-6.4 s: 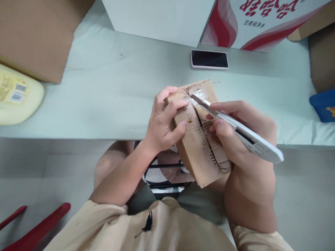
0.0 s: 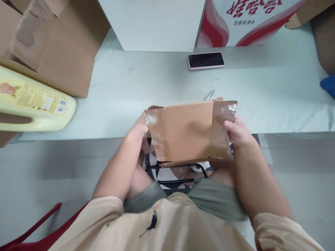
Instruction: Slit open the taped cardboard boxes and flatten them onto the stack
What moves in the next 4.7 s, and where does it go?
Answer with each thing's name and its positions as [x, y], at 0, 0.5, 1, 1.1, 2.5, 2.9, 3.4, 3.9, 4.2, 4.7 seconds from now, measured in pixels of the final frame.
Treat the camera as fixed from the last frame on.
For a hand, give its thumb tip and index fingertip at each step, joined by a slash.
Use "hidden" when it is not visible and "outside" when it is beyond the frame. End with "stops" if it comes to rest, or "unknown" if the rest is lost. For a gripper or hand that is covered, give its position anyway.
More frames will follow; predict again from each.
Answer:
small taped cardboard box: [189, 132] [184, 135] [175, 82] [161, 66] outside outside hidden hidden hidden hidden
small taped cardboard box: [52, 56] [52, 56] [52, 56] [52, 56] [52, 56] [52, 56] [52, 56] [103, 62] [163, 116] [172, 115]
right hand: [221, 122]/[213, 118] [209, 113]/[215, 101] [243, 98]/[228, 105] [228, 113]/[212, 112] unknown

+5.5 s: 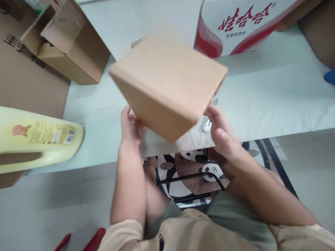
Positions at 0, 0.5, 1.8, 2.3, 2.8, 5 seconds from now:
white utility knife: [209, 123] hidden [207, 104] [211, 143] [187, 152] hidden
small taped cardboard box: [167, 87] [184, 103] [173, 112] [173, 113] [174, 112] [173, 109]
left hand: [128, 103]/[147, 106] [164, 116]/[164, 121] [156, 116]/[156, 104] [155, 116]/[157, 103] [156, 116]/[156, 103] [150, 116]/[150, 102]
right hand: [212, 131]/[200, 106] [211, 123]/[203, 117] [215, 121]/[217, 101] [217, 157]/[217, 161] [190, 192]/[177, 194] unknown

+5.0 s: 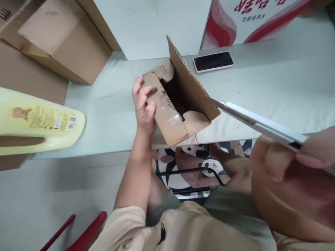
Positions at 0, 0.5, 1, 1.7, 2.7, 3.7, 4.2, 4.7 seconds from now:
white utility knife: hidden [288, 91] [230, 97] hidden [217, 99] stops
small taped cardboard box: [177, 101] [166, 99] [170, 89] [190, 88] [178, 103] outside [317, 13] [317, 13]
left hand: [153, 104]/[154, 90] [145, 103]/[144, 90] [144, 98]/[149, 97] [149, 108]/[161, 108] unknown

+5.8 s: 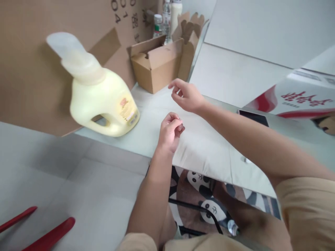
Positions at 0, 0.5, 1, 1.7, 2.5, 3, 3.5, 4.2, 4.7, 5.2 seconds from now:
white utility knife: [270, 151] [270, 151] [270, 151] [270, 151] [270, 151] [270, 151] [270, 151] [264, 152] [275, 142] outside
small taped cardboard box: [156, 64] [165, 70] [227, 140] [221, 140] [244, 134] [251, 131] [240, 144] [234, 137] [251, 137] [248, 133]
left hand: [183, 123]/[175, 121] [168, 120]/[162, 122] [192, 114]/[193, 108] [209, 118]/[211, 113] [221, 136]/[219, 139] [230, 134]/[223, 138] [242, 140]/[235, 126] [243, 138]/[235, 130] [262, 169]/[248, 152] [262, 172]/[250, 148]
right hand: [175, 97]/[167, 90] [160, 86]/[163, 76] [250, 159]/[265, 145] [272, 166]/[261, 151] [286, 179]/[301, 147] [299, 173]/[287, 143] [276, 169]/[258, 149] [249, 158]/[247, 156] [277, 154]/[264, 149] outside

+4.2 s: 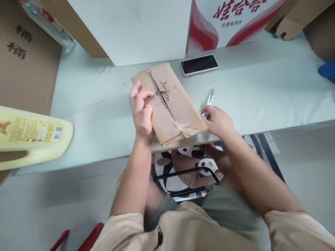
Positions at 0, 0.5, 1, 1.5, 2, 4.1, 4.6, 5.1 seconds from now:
white utility knife: [209, 103] [211, 87] [266, 115] [237, 125] [232, 130] [206, 101] hidden hidden
small taped cardboard box: [169, 103] [179, 96] [176, 92] [177, 92] [177, 92] [153, 78] [183, 87] [182, 90]
left hand: [152, 105]/[155, 97] [189, 127]/[177, 115] [193, 130]/[178, 110] [194, 129]/[178, 109] [193, 129]/[178, 109] [136, 109]/[133, 98] [155, 119]/[152, 116] [148, 109]/[159, 112]
right hand: [199, 115]/[200, 113] [217, 99]/[209, 100] [260, 114]/[250, 108] [232, 120]/[218, 124] [223, 120]/[210, 126] [188, 123]/[184, 118] [191, 119]/[192, 104] [192, 122]/[197, 111]

